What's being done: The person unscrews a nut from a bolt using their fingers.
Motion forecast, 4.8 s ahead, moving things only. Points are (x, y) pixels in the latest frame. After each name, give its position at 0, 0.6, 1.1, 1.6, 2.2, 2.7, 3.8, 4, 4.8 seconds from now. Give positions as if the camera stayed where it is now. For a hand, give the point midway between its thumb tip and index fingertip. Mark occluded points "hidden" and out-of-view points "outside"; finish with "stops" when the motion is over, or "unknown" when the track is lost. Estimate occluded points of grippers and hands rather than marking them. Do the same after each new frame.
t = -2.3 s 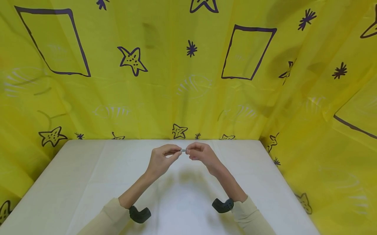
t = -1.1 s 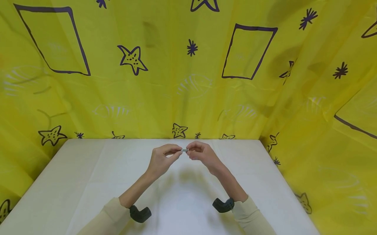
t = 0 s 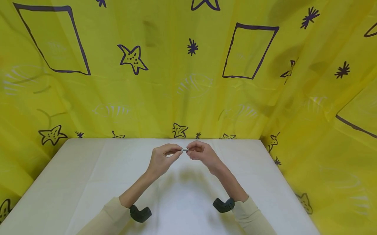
small silver bolt: (184, 149) (184, 150) (184, 150) (185, 150) (184, 151) (180, 154) (180, 167) (180, 169) (178, 173)
small silver nut: (187, 149) (188, 150) (188, 150) (189, 150) (189, 151) (189, 156) (192, 167) (192, 168) (194, 172)
left hand: (184, 151) (184, 152) (184, 151) (185, 152) (183, 153) (181, 156) (181, 169) (181, 170) (180, 174)
right hand: (190, 152) (190, 152) (190, 152) (190, 152) (191, 154) (191, 159) (195, 169) (195, 171) (197, 174)

